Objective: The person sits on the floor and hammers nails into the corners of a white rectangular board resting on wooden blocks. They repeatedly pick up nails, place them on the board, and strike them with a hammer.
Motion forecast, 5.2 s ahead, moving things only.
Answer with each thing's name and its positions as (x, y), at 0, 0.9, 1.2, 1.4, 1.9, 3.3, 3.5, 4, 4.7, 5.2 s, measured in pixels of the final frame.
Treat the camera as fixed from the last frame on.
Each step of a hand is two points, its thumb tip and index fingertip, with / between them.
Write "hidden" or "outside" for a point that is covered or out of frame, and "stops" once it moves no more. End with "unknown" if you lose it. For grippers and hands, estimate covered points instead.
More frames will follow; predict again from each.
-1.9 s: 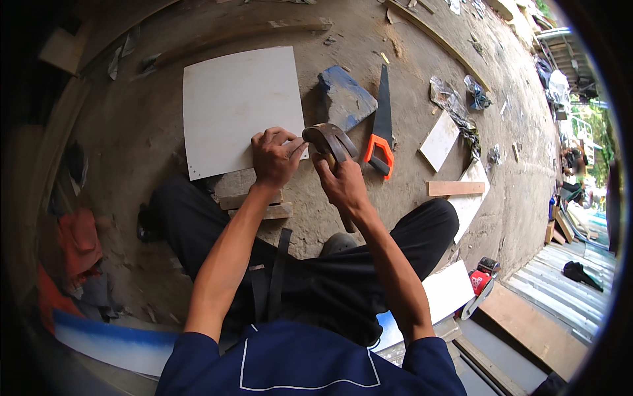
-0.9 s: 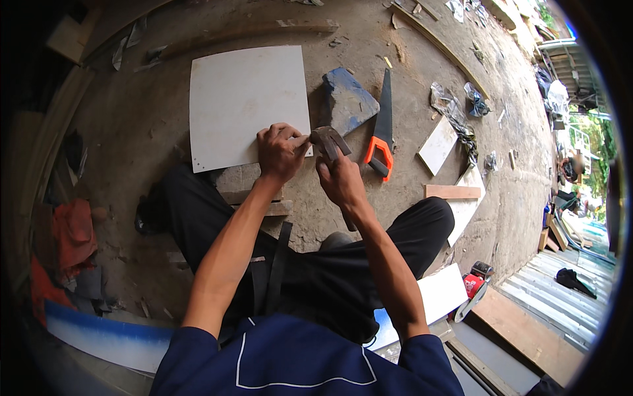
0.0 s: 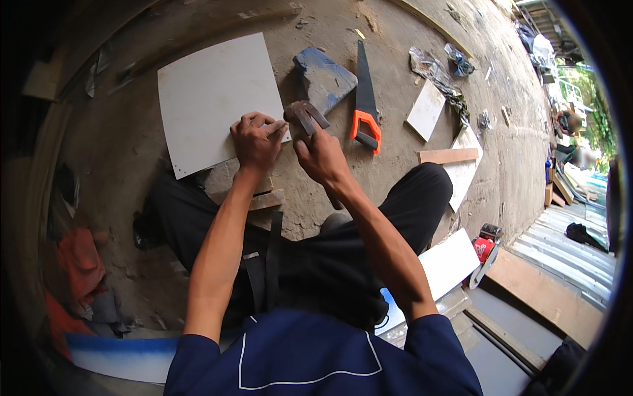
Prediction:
claw hammer with wooden handle: (312, 134) (319, 137) (316, 140) (325, 140) (325, 139) (315, 137) (321, 132) (313, 136) stops
left hand: (285, 129)/(283, 124) (290, 128)/(287, 123) (294, 138)/(286, 126) (293, 145)/(286, 125) (280, 147)/(276, 127) (278, 150)/(280, 107) stops
right hand: (299, 141)/(303, 130) (306, 141)/(308, 123) (304, 144)/(308, 131) (311, 144)/(314, 133) (314, 141)/(316, 135) (304, 144)/(307, 128) (304, 138)/(306, 118) (302, 145)/(303, 126) stops

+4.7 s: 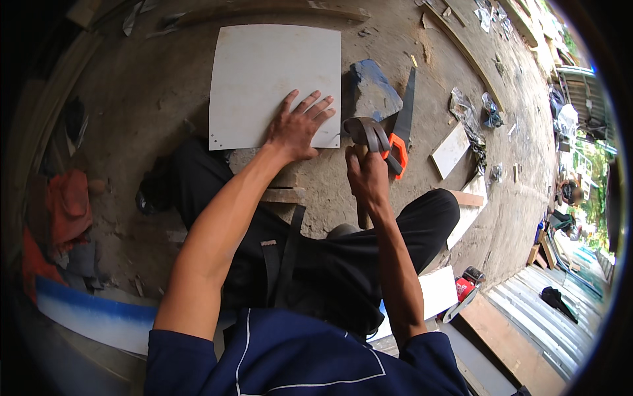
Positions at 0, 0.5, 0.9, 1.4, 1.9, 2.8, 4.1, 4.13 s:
claw hammer with wooden handle: (364, 150) (367, 153) (367, 156) (361, 151) (356, 157) (360, 154) (383, 148) (386, 148)
left hand: (319, 149)/(334, 112) (318, 148)/(334, 112) (318, 149)/(334, 111) (316, 149)/(333, 111) (319, 147)/(336, 111) (317, 150)/(334, 112) (314, 149)/(333, 123) (313, 151)/(333, 126)
right hand: (350, 155)/(355, 140) (350, 156)/(357, 138) (348, 156)/(354, 138) (349, 156)/(354, 136) (343, 158)/(350, 136) (344, 157)/(349, 139) (370, 155)/(378, 148) (372, 154)/(380, 150)

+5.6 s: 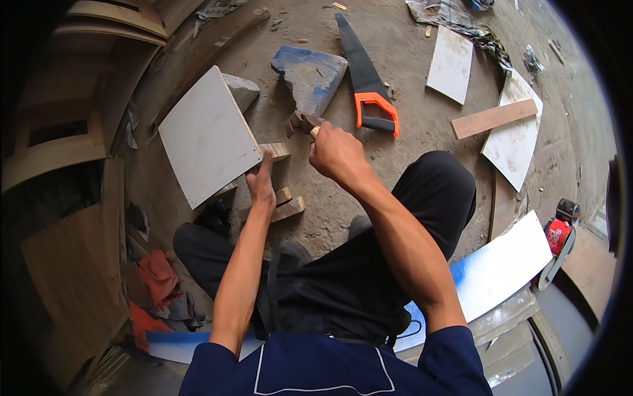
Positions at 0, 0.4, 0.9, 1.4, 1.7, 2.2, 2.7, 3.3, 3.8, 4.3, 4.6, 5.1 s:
claw hammer with wooden handle: (312, 130) (315, 137) (327, 156) (344, 161) (349, 160) (343, 170) stops
white rectangular board: (208, 137) (212, 136) (214, 135) (224, 132) (228, 130) (216, 134) (212, 138) stops
small metal nail: hidden hidden hidden hidden hidden hidden hidden hidden (337, 67) (339, 67) (332, 64) (319, 104)
left hand: (263, 154)/(259, 153) (277, 154)/(268, 152) (272, 164)/(268, 156) (262, 147)/(264, 143) (265, 144)/(268, 137) (227, 195)/(242, 173) (224, 169)/(231, 167) (219, 160)/(199, 173) (233, 130)/(222, 126) (232, 131)/(222, 126) (233, 128)/(222, 123) (312, 203)/(309, 171)
right hand: (315, 144)/(328, 138) (321, 150)/(334, 142) (342, 161)/(345, 155) (353, 170)/(358, 159) (359, 172)/(364, 161) (281, 165)/(272, 137) (280, 162)/(272, 138) (331, 97)/(334, 92) (335, 71)/(336, 65) (339, 69)/(342, 67) (335, 75)/(336, 72) (320, 110)/(320, 102)

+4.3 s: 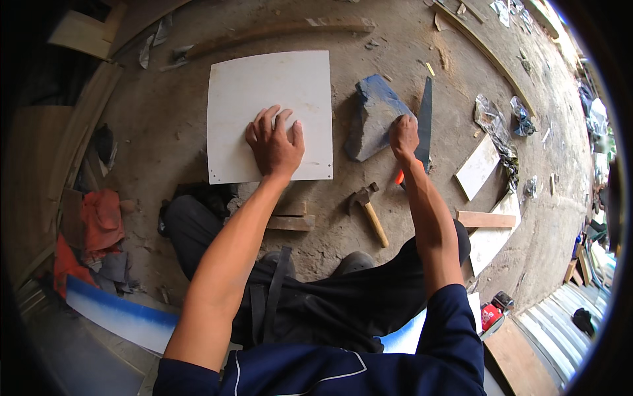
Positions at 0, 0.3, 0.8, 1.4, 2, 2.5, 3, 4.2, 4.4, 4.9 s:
small metal nail: (400, 118) (399, 115) (387, 152) (372, 154) (327, 152) (316, 154) (317, 159) (314, 153) stops
left hand: (297, 125)/(289, 113) (297, 122)/(289, 110) (335, 231)/(346, 202) (319, 175)/(321, 163) (328, 158)/(326, 149) (316, 158)/(315, 152) (316, 164)/(316, 156) (314, 155)/(309, 150) stops
right hand: (399, 120)/(401, 119) (396, 125)/(397, 122) (387, 157)/(387, 149) (372, 157)/(371, 150) (333, 154)/(333, 148) (356, 159)/(358, 157) (366, 188)/(372, 187) (367, 197)/(372, 197) (367, 197)/(372, 197) (371, 204)/(375, 203)

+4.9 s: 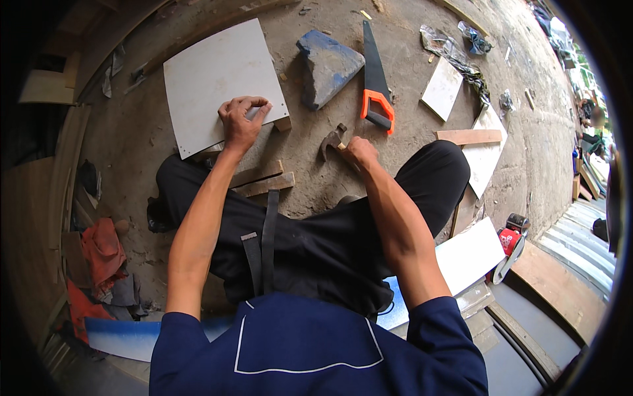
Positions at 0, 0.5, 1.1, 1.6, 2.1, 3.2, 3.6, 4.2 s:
claw hammer with wooden handle: (342, 149) (344, 150) (349, 150) (348, 149) (341, 146) (292, 116) (286, 110) (292, 106)
small metal nail: (269, 104) (271, 106) (276, 105) (278, 104) (275, 105) (281, 105) stops
left hand: (268, 107)/(264, 105) (271, 110)/(268, 107) (275, 107)/(273, 104) (276, 107)/(276, 105) (273, 108)/(273, 108) (279, 109)/(277, 105) stops
right hand: (347, 149)/(352, 149) (342, 159)/(353, 156) (348, 157)/(355, 157) (351, 154)/(354, 156) (343, 154)/(350, 149) (294, 125)/(301, 116) (287, 119)/(298, 113) (293, 117)/(305, 112)

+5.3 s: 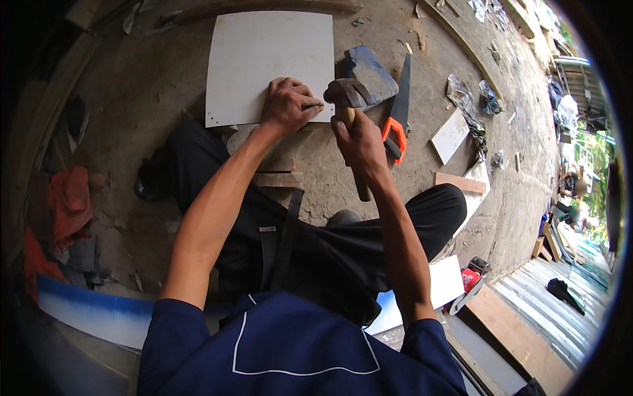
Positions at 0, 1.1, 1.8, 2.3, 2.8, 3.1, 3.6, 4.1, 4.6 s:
claw hammer with wooden handle: (346, 115) (350, 118) (354, 108) (345, 123) stops
left hand: (320, 108)/(319, 106) (316, 126)/(313, 76) stops

